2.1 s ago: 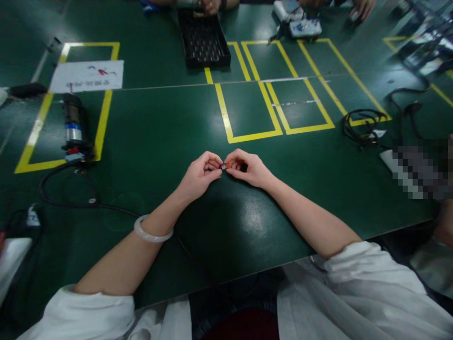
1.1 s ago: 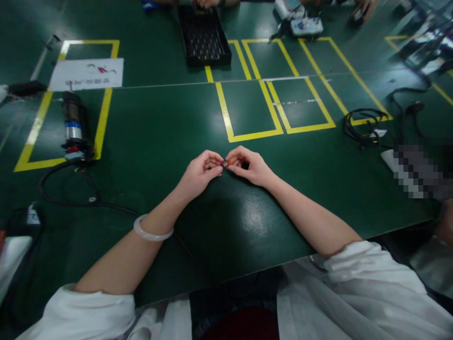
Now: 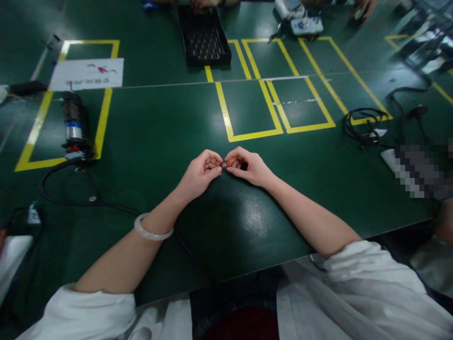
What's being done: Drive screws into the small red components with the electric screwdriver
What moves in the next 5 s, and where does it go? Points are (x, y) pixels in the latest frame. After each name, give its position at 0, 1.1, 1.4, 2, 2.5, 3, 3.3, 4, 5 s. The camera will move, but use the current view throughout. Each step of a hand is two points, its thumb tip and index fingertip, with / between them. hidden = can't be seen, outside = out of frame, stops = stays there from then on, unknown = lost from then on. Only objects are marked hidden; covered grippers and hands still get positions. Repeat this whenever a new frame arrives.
black electric screwdriver: (74, 126) (70, 126) (70, 127) (133, 125) (212, 140) (218, 144) (218, 142) (221, 142) (98, 124)
small red component: (225, 164) (226, 163) (225, 165) (226, 163) (226, 164) (224, 169) (223, 168) (222, 168) (105, 147)
left hand: (225, 169)/(221, 163) (119, 148)/(79, 133) (119, 155)/(80, 143) (161, 153)/(139, 136) (218, 174)/(211, 146) (220, 176)/(215, 149) (220, 176)/(215, 149) (226, 172)/(216, 148) (118, 144)/(97, 130)
right hand: (227, 170)/(226, 163) (227, 167)/(228, 162) (227, 168)/(228, 162) (228, 167)/(228, 161) (229, 167)/(230, 164) (227, 173)/(227, 172) (230, 171)/(226, 173) (232, 169)/(227, 168) (233, 165)/(227, 159)

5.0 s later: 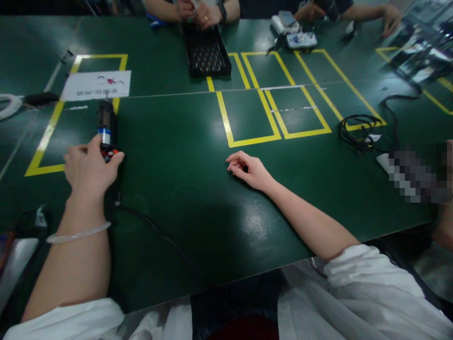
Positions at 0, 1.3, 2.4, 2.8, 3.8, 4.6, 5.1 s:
black electric screwdriver: (106, 132) (95, 133) stops
small red component: (111, 153) (104, 154) (194, 163) (224, 172) stops
left hand: (124, 150)/(105, 137) (115, 157)/(97, 152) (194, 162)/(197, 148) (224, 169)/(228, 157) (226, 174)/(221, 170) (226, 175)/(222, 166) (224, 174)/(223, 170)

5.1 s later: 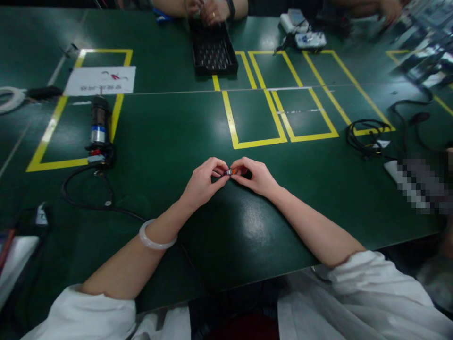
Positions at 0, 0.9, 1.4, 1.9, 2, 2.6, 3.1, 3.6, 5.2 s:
black electric screwdriver: (99, 129) (99, 129) (112, 130) (206, 138) (220, 142) (230, 147) (230, 146) (223, 144) hidden
small red component: (229, 172) (230, 172) (231, 170) (230, 169) (231, 169) (230, 173) (228, 172) (218, 168) hidden
left hand: (229, 176)/(228, 172) (128, 151)/(95, 134) (140, 154)/(111, 144) (210, 170)/(201, 147) (220, 175)/(214, 150) (227, 180)/(223, 154) (231, 177)/(221, 154) (220, 171)/(215, 147) unknown

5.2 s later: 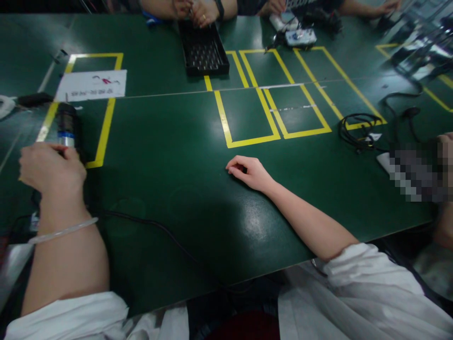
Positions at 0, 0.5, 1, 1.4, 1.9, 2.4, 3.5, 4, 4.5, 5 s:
black electric screwdriver: hidden (66, 137) (66, 137) (66, 137) (66, 137) (66, 137) (66, 137) (66, 137) (70, 135) (163, 131)
small red component: hidden (218, 174) (223, 173) (223, 171) (224, 174) (223, 173) (224, 173) (225, 170) stops
right hand: (230, 170)/(228, 172) (228, 175)/(225, 170) (226, 177)/(225, 173) (226, 175)/(225, 171) (228, 175)/(228, 175) (226, 180)/(225, 170) (228, 176)/(227, 172) stops

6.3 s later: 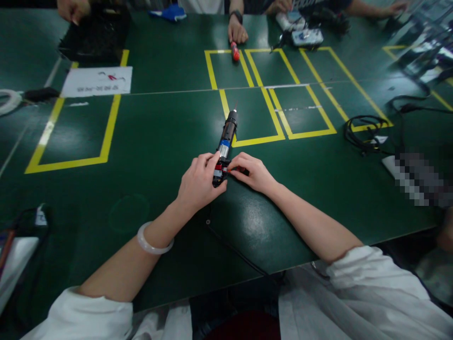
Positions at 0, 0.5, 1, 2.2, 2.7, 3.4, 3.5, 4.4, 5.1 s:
black electric screwdriver: (226, 144) (227, 143) (227, 143) (88, 130) (68, 134) (76, 132) stops
small red component: (225, 170) (225, 169) (225, 169) (98, 150) (75, 150) (228, 170) (227, 173) (227, 170) (227, 169)
left hand: (223, 179)/(220, 154) (223, 178)/(219, 154) (228, 174)/(220, 152) (115, 150)/(91, 136) (91, 152)/(76, 149) (228, 171)/(232, 154) (227, 170)/(231, 153) (230, 175)/(227, 170) (226, 171)/(222, 165)

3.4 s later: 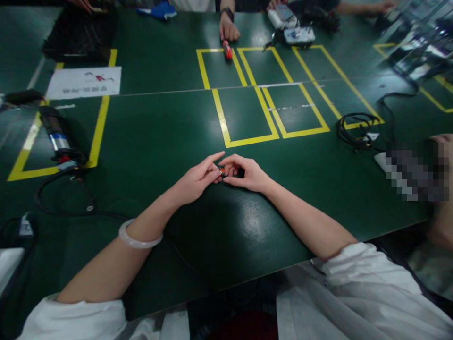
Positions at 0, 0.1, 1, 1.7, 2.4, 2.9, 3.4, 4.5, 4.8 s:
black electric screwdriver: (59, 138) (59, 138) (59, 138) (59, 138) (59, 138) (90, 133) (205, 144) (221, 149) (221, 149)
left hand: (221, 173)/(226, 155) (221, 171)/(225, 155) (224, 177)/(221, 171) (220, 173)/(216, 166) (94, 160)/(63, 156) (129, 157)/(98, 146) (207, 176)/(203, 148) (218, 181)/(215, 154) (219, 182)/(214, 154)
right hand: (223, 180)/(220, 169) (224, 178)/(222, 172) (224, 173)/(225, 172) (224, 175)/(224, 170) (224, 174)/(225, 170) (224, 174)/(224, 170) (224, 174)/(226, 169) (225, 176)/(224, 176) (225, 175)/(224, 177)

